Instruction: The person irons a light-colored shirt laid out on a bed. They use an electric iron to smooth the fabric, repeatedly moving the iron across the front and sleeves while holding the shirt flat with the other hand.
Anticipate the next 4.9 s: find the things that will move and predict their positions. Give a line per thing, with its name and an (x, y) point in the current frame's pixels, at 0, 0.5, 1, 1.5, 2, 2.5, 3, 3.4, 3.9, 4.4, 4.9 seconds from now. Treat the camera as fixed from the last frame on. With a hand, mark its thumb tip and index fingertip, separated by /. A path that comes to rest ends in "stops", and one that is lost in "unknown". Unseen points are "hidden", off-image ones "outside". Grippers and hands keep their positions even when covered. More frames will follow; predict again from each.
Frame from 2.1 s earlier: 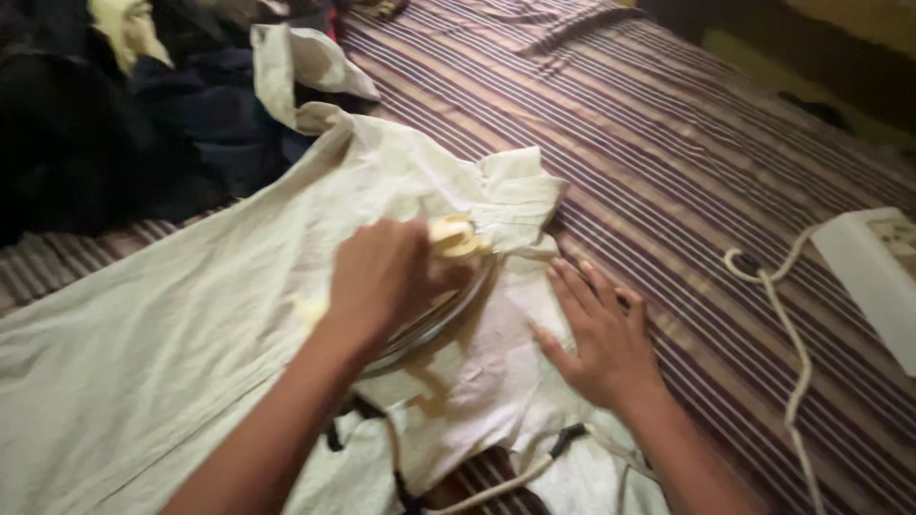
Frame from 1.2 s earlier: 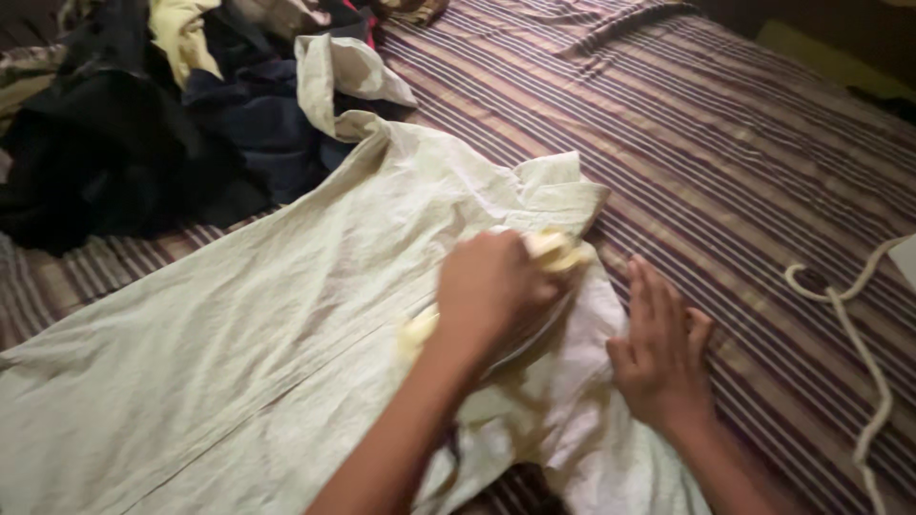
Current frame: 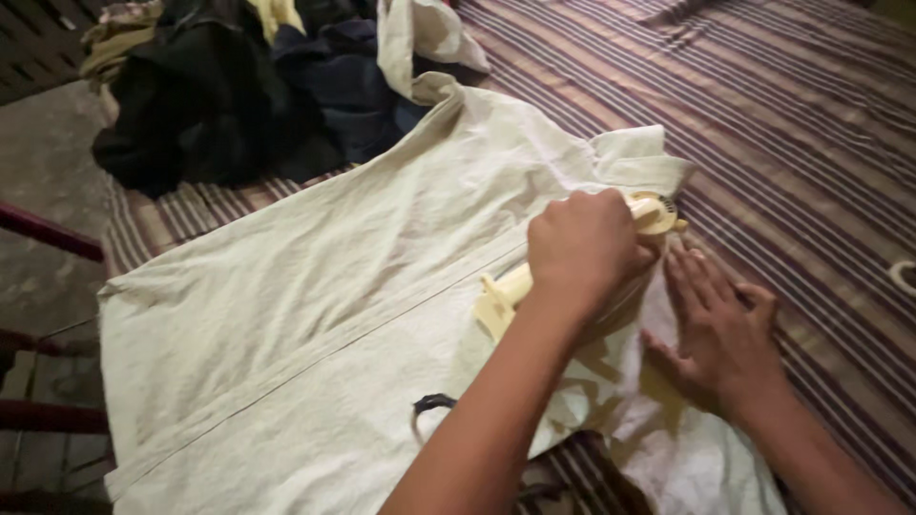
cream electric iron: (580, 269) (249, 443) (517, 315) (475, 351) (421, 396) (626, 254) (367, 424) (461, 356) (574, 274) (325, 459) (591, 318)
left hand: (643, 250)/(607, 236) (318, 416)/(268, 439) (579, 307)/(528, 305) (533, 334)/(490, 326) (484, 383)/(434, 385) (706, 227)/(664, 211) (434, 406)/(366, 425) (519, 343)/(471, 332) (634, 259)/(601, 247) (368, 473)/(362, 456) (653, 308)/(627, 299)
right hand: (641, 334)/(672, 253) (672, 326)/(674, 252) (686, 316)/(714, 242) (690, 311)/(720, 239) (676, 385)/(702, 293) (712, 374)/(720, 283) (710, 381)/(725, 286) (715, 382)/(711, 296) (715, 386)/(713, 294) (714, 386)/(710, 299) (702, 383)/(703, 297)

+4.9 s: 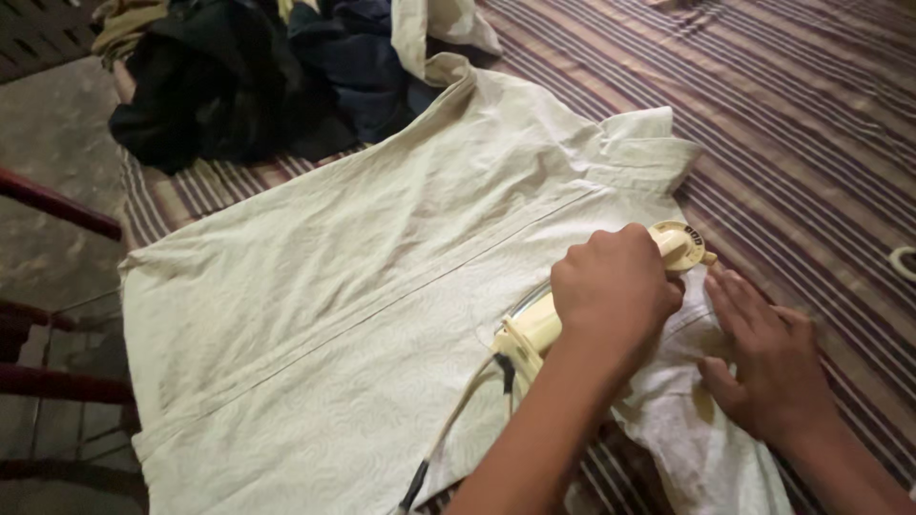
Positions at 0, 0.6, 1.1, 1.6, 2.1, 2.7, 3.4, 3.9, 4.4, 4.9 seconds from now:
cream electric iron: (601, 293) (253, 426) (594, 232) (332, 342) (448, 337) (452, 366) (512, 334) (458, 341) (340, 419) (608, 255)
left hand: (662, 284)/(637, 276) (307, 385)/(240, 432) (661, 212)/(622, 202) (383, 311)/(342, 341) (506, 315)/(462, 329) (516, 351)/(468, 353) (593, 320)/(536, 335) (529, 314)/(480, 324) (390, 404)/(339, 428) (673, 232)/(642, 218)
right hand: (709, 361)/(713, 276) (711, 357)/(714, 281) (720, 358)/(726, 279) (724, 357)/(727, 281) (726, 356)/(731, 280) (724, 351)/(749, 274) (721, 340)/(704, 282) (729, 340)/(712, 286) (727, 340)/(716, 285) (735, 350)/(737, 286)

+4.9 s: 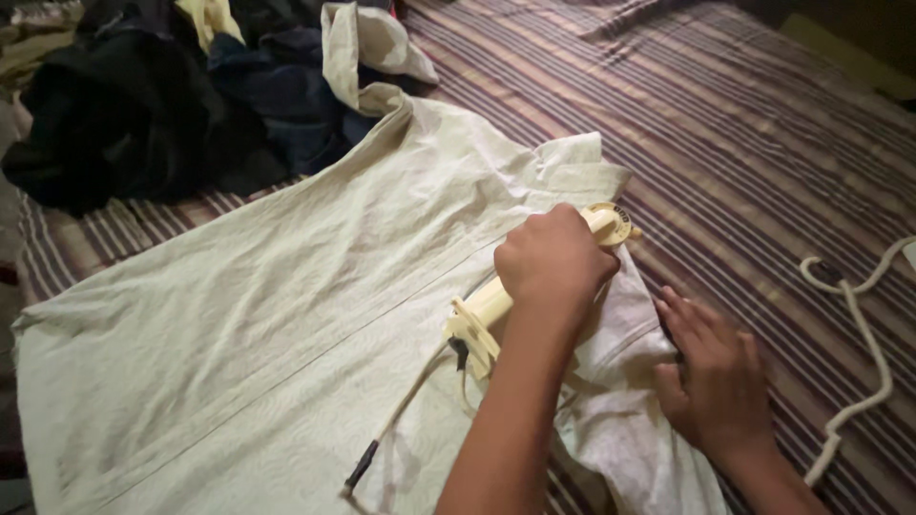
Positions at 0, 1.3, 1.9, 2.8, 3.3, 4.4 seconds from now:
cream electric iron: (541, 283) (523, 283) (111, 429) (280, 210) (266, 412) (52, 305)
left hand: (598, 258)/(570, 246) (570, 257)/(552, 244) (151, 349)/(107, 379) (332, 185)/(285, 170) (313, 420)/(280, 408) (101, 252)/(73, 272)
right hand: (666, 365)/(662, 304) (657, 364)/(650, 308) (660, 314)/(664, 280) (524, 256)/(533, 192) (536, 230)/(536, 198) (267, 387)/(298, 332)

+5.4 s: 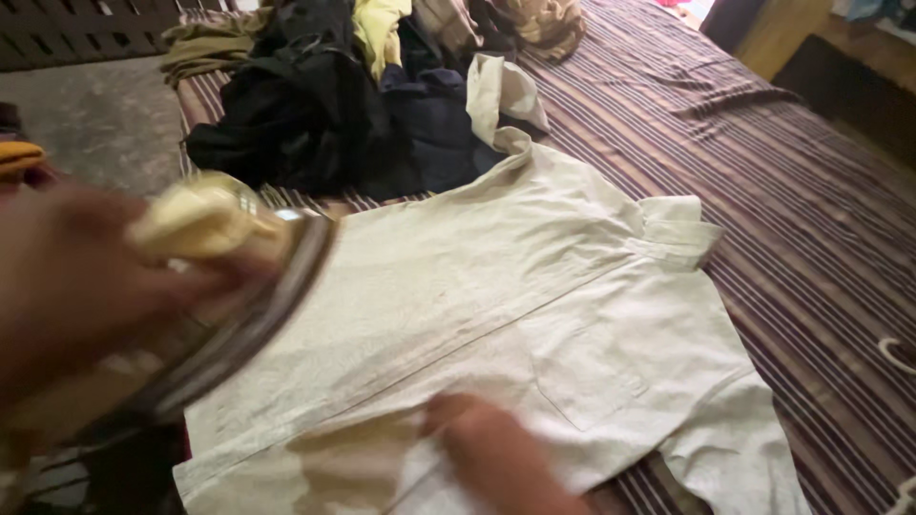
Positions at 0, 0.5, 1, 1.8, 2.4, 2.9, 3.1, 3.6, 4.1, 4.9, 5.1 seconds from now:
cream electric iron: (172, 308) (464, 424) (669, 283) (346, 438) (563, 329) (252, 498) (400, 438) (547, 378) (354, 498) (537, 399) outside
left hand: (279, 283)/(214, 285) (534, 423)/(485, 404) (736, 278)/(702, 264) (398, 424)/(333, 451) (627, 320)/(583, 310) (332, 447)/(273, 480) (456, 405)/(403, 434) (627, 366)/(568, 364) (421, 489)/(361, 507) (605, 384)/(559, 383) outside
right hand: (443, 435)/(425, 432) (682, 355)/(700, 292) (763, 342)/(771, 293) (733, 337)/(726, 291) (730, 334)/(716, 296) (726, 327)/(713, 295) (729, 328)/(716, 296) (738, 332)/(731, 288) (745, 332)/(730, 299) (754, 328)/(752, 299) (752, 323)/(751, 306)

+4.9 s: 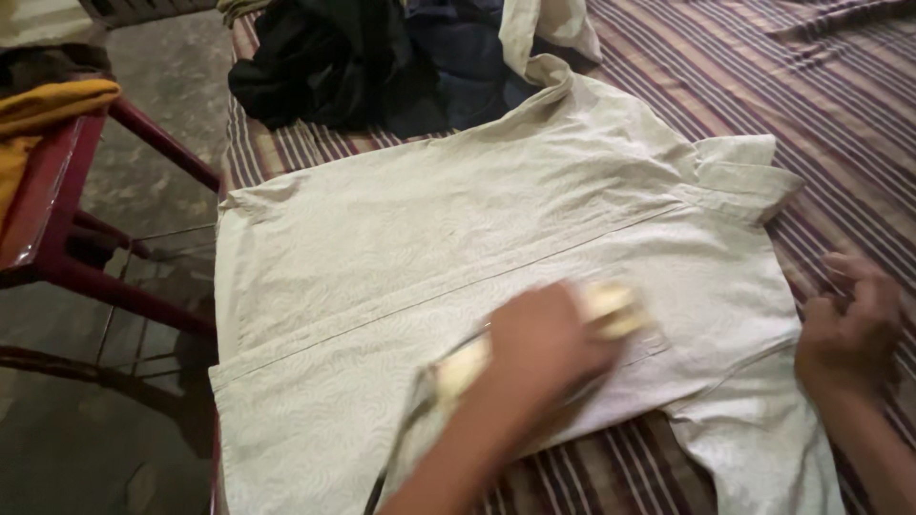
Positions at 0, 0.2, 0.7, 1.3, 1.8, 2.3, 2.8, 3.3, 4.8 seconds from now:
cream electric iron: (537, 355) (319, 450) (510, 375) (522, 287) (370, 371) (712, 234) (439, 379) (535, 357) (697, 277)
left hand: (614, 349)/(565, 341) (356, 467)/(327, 458) (605, 367)/(534, 369) (610, 261)/(547, 259) (384, 380)/(420, 367) (810, 225)/(752, 200) (472, 393)/(409, 386) (568, 357)/(524, 347) (781, 273)/(736, 259)
right hand: (831, 304)/(835, 268) (830, 298)/(833, 277) (846, 301)/(827, 280) (843, 304)/(823, 284) (852, 306)/(838, 268) (877, 302)/(890, 251) (865, 305)/(855, 266) (862, 301)/(870, 263) (884, 292)/(882, 268)

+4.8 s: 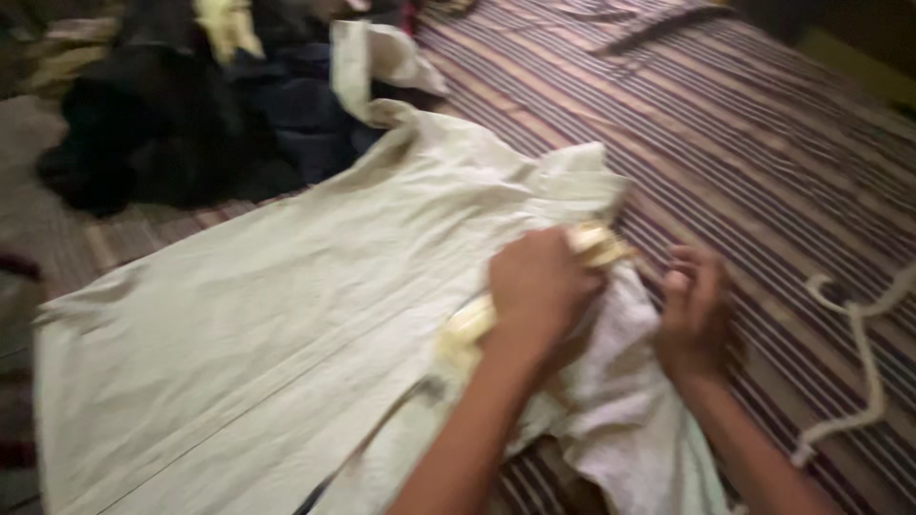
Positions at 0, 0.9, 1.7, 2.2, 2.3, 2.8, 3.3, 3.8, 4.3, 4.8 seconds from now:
cream electric iron: (532, 293) (289, 286) (360, 205) (366, 230) (355, 234) (133, 329) (334, 219) (164, 307) (283, 253) (75, 363)
left hand: (594, 278)/(561, 271) (337, 254)/(281, 258) (405, 195)/(368, 182) (419, 227)/(379, 213) (406, 220)/(367, 213) (178, 285)/(140, 286) (384, 198)/(343, 185) (220, 272)/(165, 278) (335, 230)/(290, 219) (138, 328)/(66, 362)
right hand: (680, 276)/(678, 254) (484, 210)/(477, 164) (515, 198)/(518, 151) (520, 194)/(519, 148) (520, 195)/(519, 150) (528, 196)/(523, 151) (525, 195)/(519, 147) (519, 197)/(497, 149) (462, 222)/(450, 179) (466, 224)/(453, 170)

